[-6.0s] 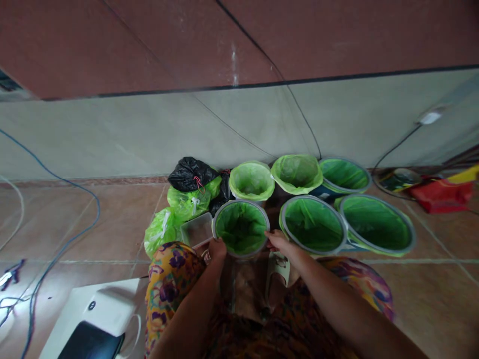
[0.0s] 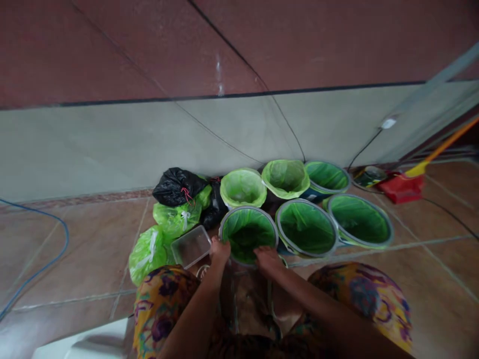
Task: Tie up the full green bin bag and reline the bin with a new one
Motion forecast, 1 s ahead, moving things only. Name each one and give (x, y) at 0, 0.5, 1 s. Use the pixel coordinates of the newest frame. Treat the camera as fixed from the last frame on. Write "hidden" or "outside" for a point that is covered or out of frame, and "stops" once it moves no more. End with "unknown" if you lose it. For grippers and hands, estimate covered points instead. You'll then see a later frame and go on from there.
grey-rimmed bin with green liner: (249, 236) (244, 242) (245, 245)

